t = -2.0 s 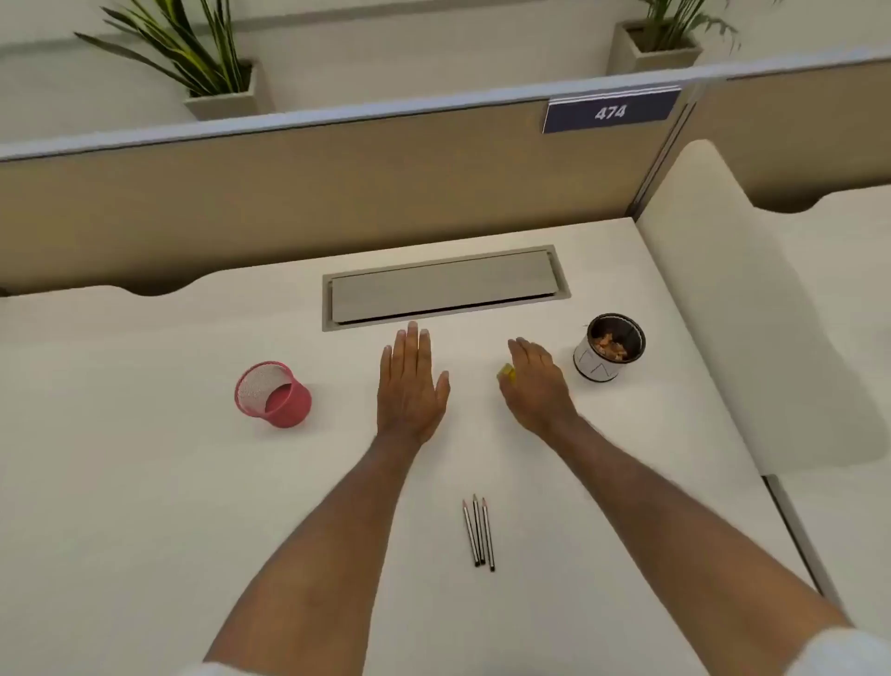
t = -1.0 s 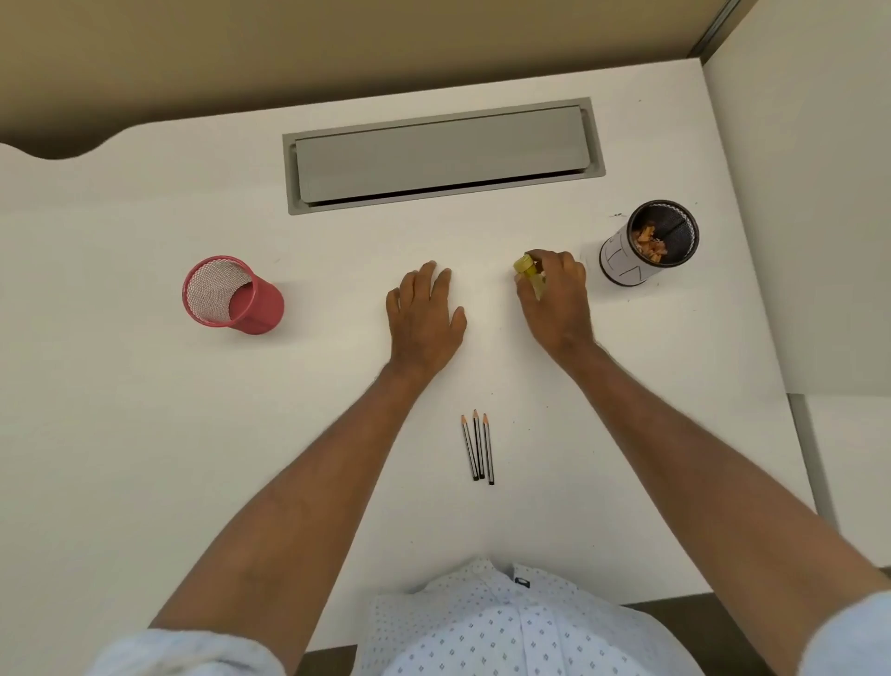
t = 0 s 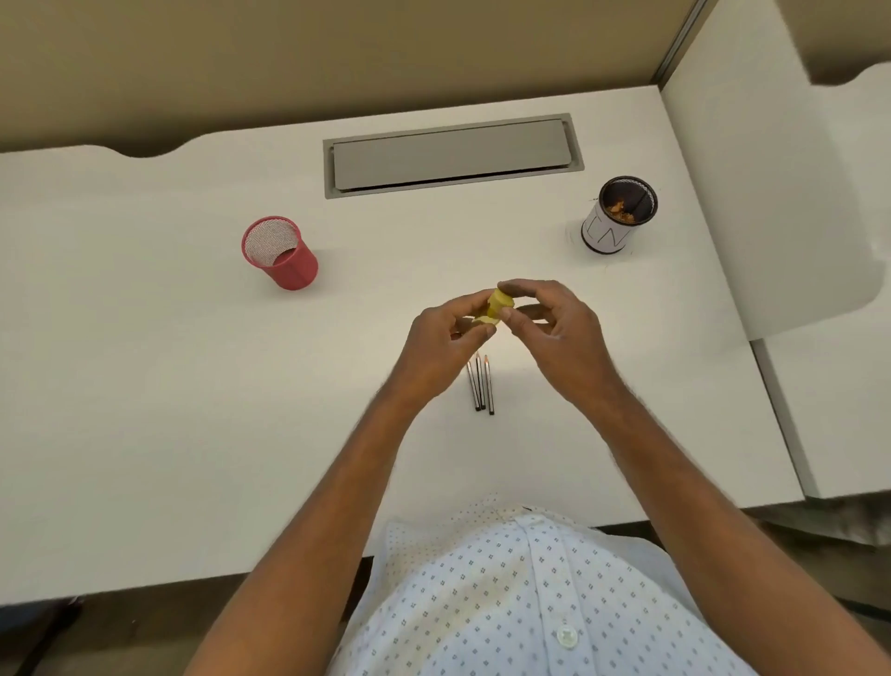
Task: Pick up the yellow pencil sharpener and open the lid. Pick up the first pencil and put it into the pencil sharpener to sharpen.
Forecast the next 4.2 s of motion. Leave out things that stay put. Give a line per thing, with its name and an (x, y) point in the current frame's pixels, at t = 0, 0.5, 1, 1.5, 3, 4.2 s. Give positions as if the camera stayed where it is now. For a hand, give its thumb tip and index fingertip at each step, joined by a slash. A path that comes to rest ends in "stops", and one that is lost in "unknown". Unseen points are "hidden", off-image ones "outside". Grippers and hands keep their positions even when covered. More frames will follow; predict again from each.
yellow pencil sharpener: (493, 308) (482, 345) (455, 369) (430, 391) (486, 354) (480, 341)
black and silver striped pencil: (490, 386) (490, 386) (490, 386) (489, 385) (521, 347) (510, 341)
left hand: (490, 328)/(495, 292) (486, 365)/(488, 337) (461, 385)/(460, 360) (436, 407)/(435, 383) (495, 364)/(493, 342) (483, 350)/(485, 332)
right hand: (506, 308)/(504, 284) (502, 324)/(495, 325) (500, 352)/(490, 361) (489, 407)/(488, 408) (537, 346)/(524, 338) (513, 332)/(518, 333)

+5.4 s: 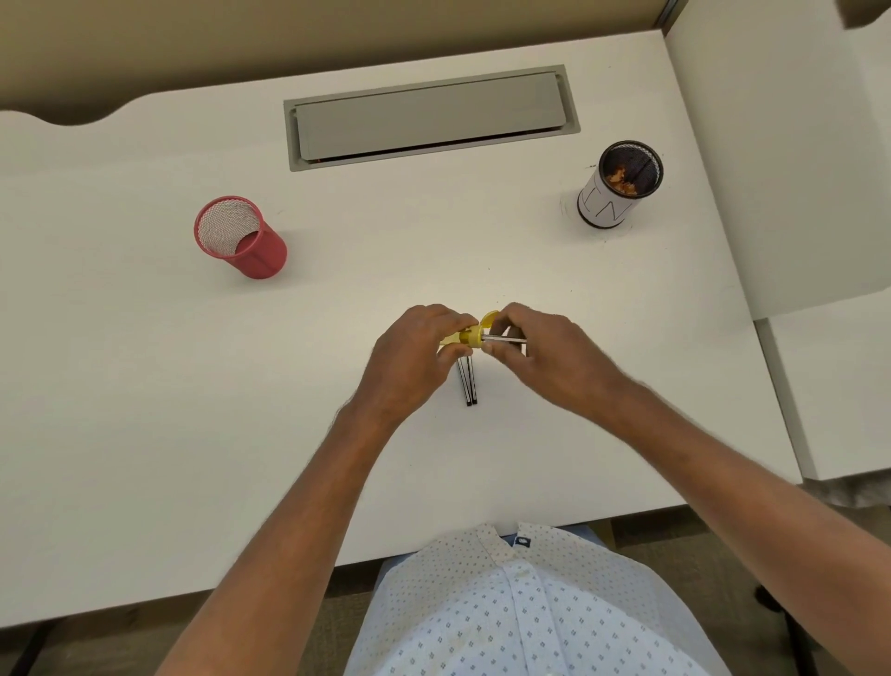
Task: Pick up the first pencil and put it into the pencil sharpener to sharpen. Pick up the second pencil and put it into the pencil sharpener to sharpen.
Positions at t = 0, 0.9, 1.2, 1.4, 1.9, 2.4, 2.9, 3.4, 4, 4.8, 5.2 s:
yellow pencil sharpener: (466, 337) (468, 340) (468, 340) (467, 343) (471, 341) (467, 332) (469, 335) (470, 338) (462, 335) (449, 351) (435, 354)
black and silver striped pencil: (508, 339) (500, 339) (497, 340) (493, 346) (497, 341) (498, 332) (490, 337) (493, 338) (522, 351) (519, 359) (517, 361)
left hand: (467, 346)/(472, 325) (469, 349)/(477, 328) (466, 351)/(476, 329) (464, 351)/(473, 328) (470, 348)/(477, 328) (466, 341)/(474, 319) (467, 343)/(474, 322) (469, 346)/(476, 326) (462, 345)/(462, 322) (461, 363)/(458, 335) (447, 366)/(443, 338)
right hand: (491, 339)/(497, 341) (508, 334)/(513, 335) (494, 330)/(510, 361) (487, 331)/(501, 360) (499, 335)/(503, 350) (504, 328)/(508, 326) (488, 327)/(500, 346) (496, 329)/(501, 347) (517, 332)/(525, 367) (523, 368)/(529, 367) (517, 367)/(527, 369)

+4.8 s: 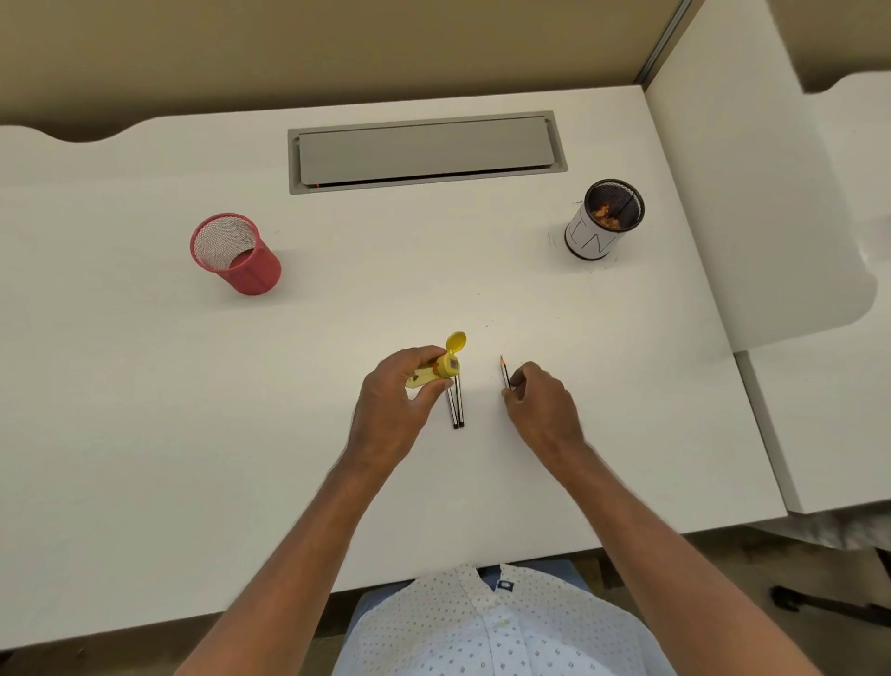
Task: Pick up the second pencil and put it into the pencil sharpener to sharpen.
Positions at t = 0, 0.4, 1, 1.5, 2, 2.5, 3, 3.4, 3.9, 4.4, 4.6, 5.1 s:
yellow pencil sharpener: (437, 369) (423, 372) (405, 381) (412, 381) (436, 403) (445, 404) (444, 396) (444, 396) (453, 406) (455, 401) (459, 400) (453, 391)
black and silver striped pencil: (459, 399) (459, 399) (459, 394) (466, 391) (465, 410) (465, 411) (471, 396) (482, 398) (476, 410) (478, 402) (479, 403) (475, 396)
left hand: (449, 381)/(447, 353) (435, 385)/(432, 356) (417, 393)/(411, 363) (422, 395)/(423, 369) (436, 417)/(443, 389) (439, 414)/(451, 388) (442, 407)/(451, 383) (440, 407)/(447, 380) (448, 421)/(456, 395) (453, 411)/(460, 387) (453, 413)/(460, 391) (448, 402)/(457, 378)
right hand: (511, 392)/(516, 391) (505, 390)/(514, 392) (459, 395)/(469, 394) (484, 393)/(474, 379) (473, 411)/(474, 399) (471, 389)/(476, 425) (471, 397)/(475, 404) (467, 400)/(474, 403) (471, 384)/(483, 424) (481, 399)/(487, 401) (477, 388)/(491, 422) (484, 391)/(490, 394)

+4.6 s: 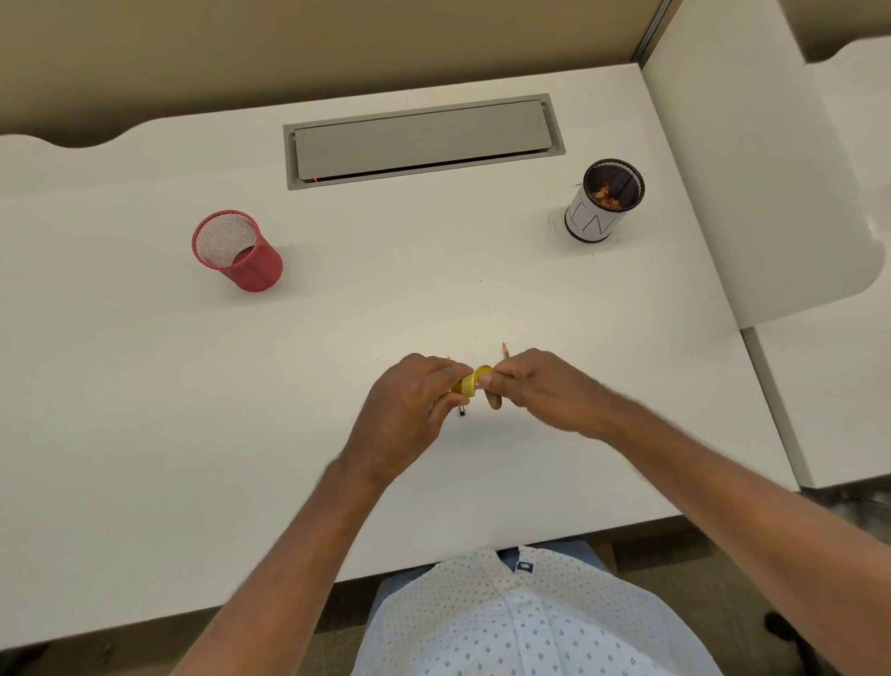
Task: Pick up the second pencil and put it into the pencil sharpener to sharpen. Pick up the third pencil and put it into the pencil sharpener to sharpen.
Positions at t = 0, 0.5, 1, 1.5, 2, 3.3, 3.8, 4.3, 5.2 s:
yellow pencil sharpener: (464, 385) (458, 377) (458, 377) (461, 383) (453, 378) (424, 360) (418, 354) (428, 364) (446, 380)
black and silver striped pencil: (483, 385) (479, 377) (494, 380) (479, 386) (474, 378) (484, 377) (480, 362) (466, 367) (465, 381)
left hand: (458, 398)/(464, 376) (453, 388)/(460, 363) (452, 388)/(459, 362) (453, 395)/(461, 373) (448, 387)/(456, 366) (420, 369)/(421, 348) (427, 370)/(424, 343) (433, 380)/(434, 349) (441, 392)/(450, 366)
right hand: (481, 372)/(496, 406) (488, 374)/(494, 377) (479, 387)/(483, 384) (474, 366)/(488, 402) (474, 378)/(481, 390) (481, 363)/(485, 392) (480, 366)/(467, 364) (473, 372)/(466, 361) (470, 386)/(477, 388)

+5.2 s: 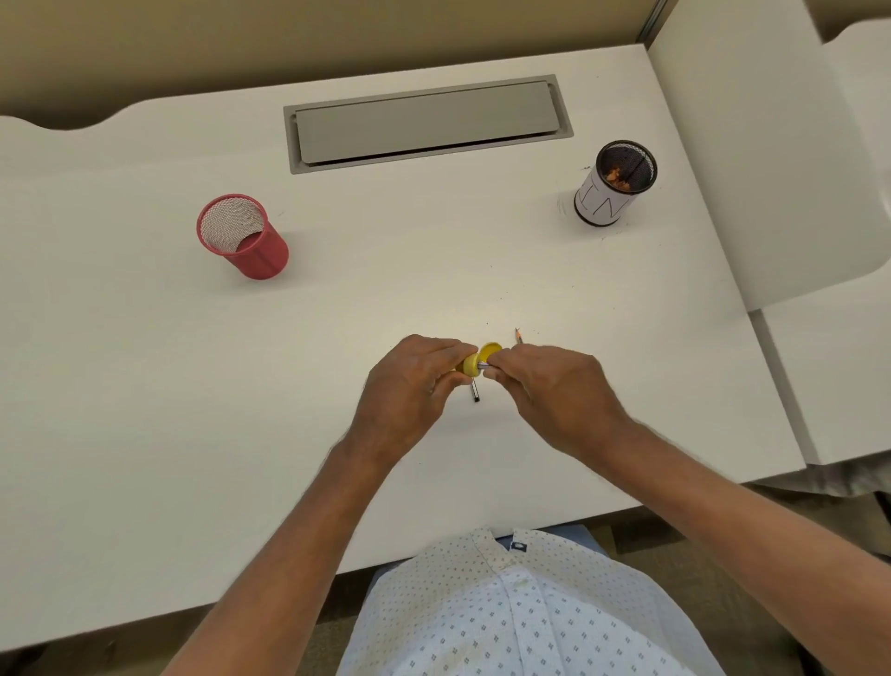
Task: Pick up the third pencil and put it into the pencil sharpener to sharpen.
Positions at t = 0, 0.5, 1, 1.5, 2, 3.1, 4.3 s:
yellow pencil sharpener: (468, 365) (471, 362) (474, 367) (470, 365) (453, 344) (438, 353) (435, 363)
black and silver striped pencil: (487, 365) (494, 364) (488, 373) (486, 367) (513, 366) (510, 355) hidden
black and silver striped pencil: (473, 389) (473, 389) (473, 389) (473, 389) (473, 389) (473, 389) (477, 367)
left hand: (463, 377)/(471, 351) (467, 372)/(478, 347) (467, 376)/(474, 351) (463, 375)/(469, 351) (450, 355)/(453, 334) (447, 366)/(441, 338) (438, 379)/(436, 349)
right hand: (494, 371)/(500, 373) (505, 364)/(515, 365) (492, 354)/(499, 385) (490, 360)/(499, 387) (511, 353)/(509, 383) (511, 365)/(519, 364) (490, 367)/(476, 356)

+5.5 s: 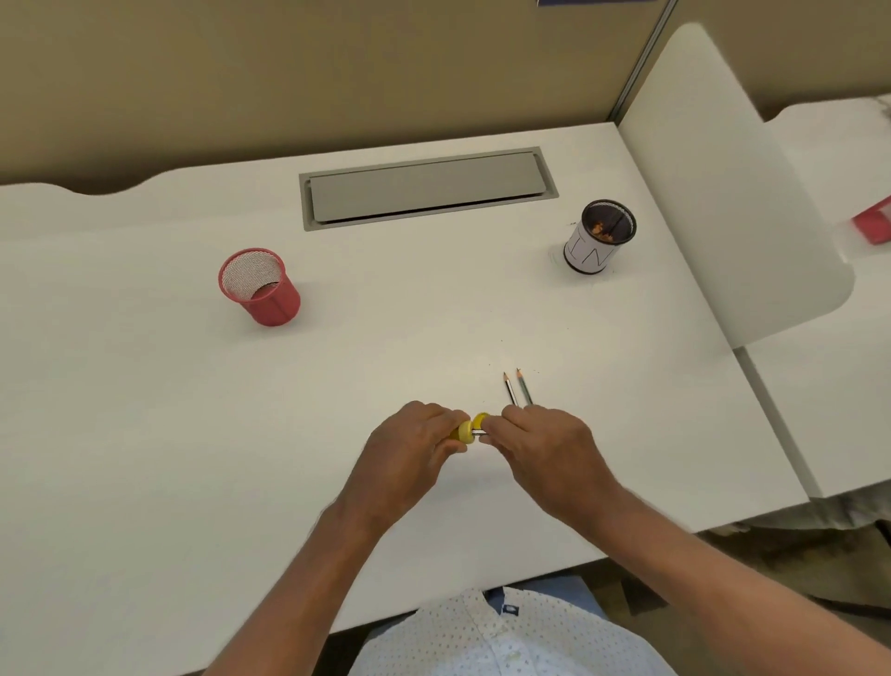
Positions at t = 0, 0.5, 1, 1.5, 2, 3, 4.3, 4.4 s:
yellow pencil sharpener: (462, 432) (467, 409) (474, 390) (490, 384) (493, 375) (506, 366) stops
black and silver striped pencil: (483, 432) (491, 411) (495, 390) (514, 380) (527, 372) (536, 359) (527, 363) (526, 363)
left hand: (459, 438)/(467, 418) (467, 423)/(474, 400) (470, 404)/(475, 375) (486, 398)/(488, 371) (489, 389)/(493, 361) (500, 382)/(501, 349) stops
right hand: (486, 433)/(493, 435) (496, 414)/(500, 413) (496, 375)/(505, 407) (513, 376)/(517, 390) (532, 370)/(534, 375) (534, 362)/(541, 372) (549, 352)/(536, 357) (540, 357)/(533, 359)

